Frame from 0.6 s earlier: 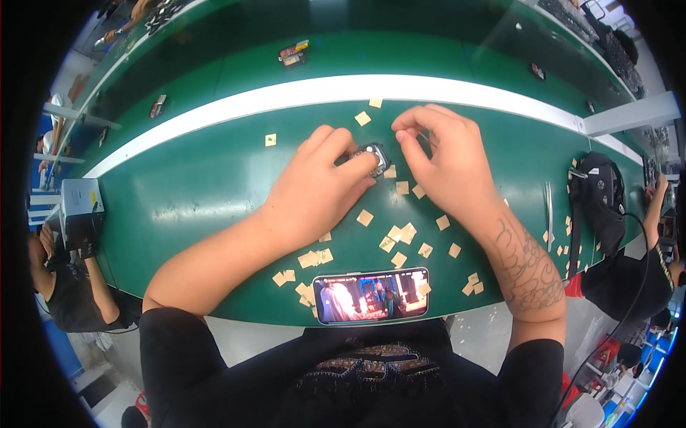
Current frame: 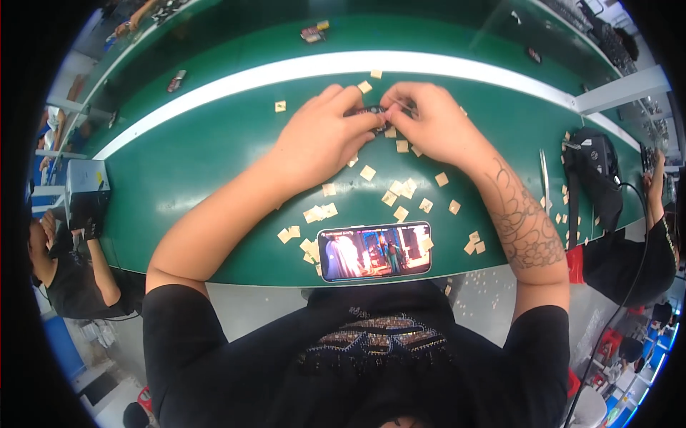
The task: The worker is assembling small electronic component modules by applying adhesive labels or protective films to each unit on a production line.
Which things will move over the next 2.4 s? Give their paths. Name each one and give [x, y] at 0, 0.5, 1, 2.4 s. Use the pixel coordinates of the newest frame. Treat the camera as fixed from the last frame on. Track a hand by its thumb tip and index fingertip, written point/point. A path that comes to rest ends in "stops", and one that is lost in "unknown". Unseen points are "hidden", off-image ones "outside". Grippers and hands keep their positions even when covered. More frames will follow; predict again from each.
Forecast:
small black electronic module: [373, 117] [376, 102] [313, 35] [326, 22]
small black electronic module with yellow-taped battery: [314, 33] [314, 33] [314, 33] [356, 98]
thin metal tweezers: [405, 107] [407, 88] [412, 90] hidden
left hand: [363, 136]/[385, 119] [363, 110]/[366, 87] [308, 47]/[304, 35] [354, 130]/[356, 87]
right hand: [391, 113]/[388, 106] [378, 100]/[378, 93] [394, 93]/[393, 90] [397, 102]/[386, 95]

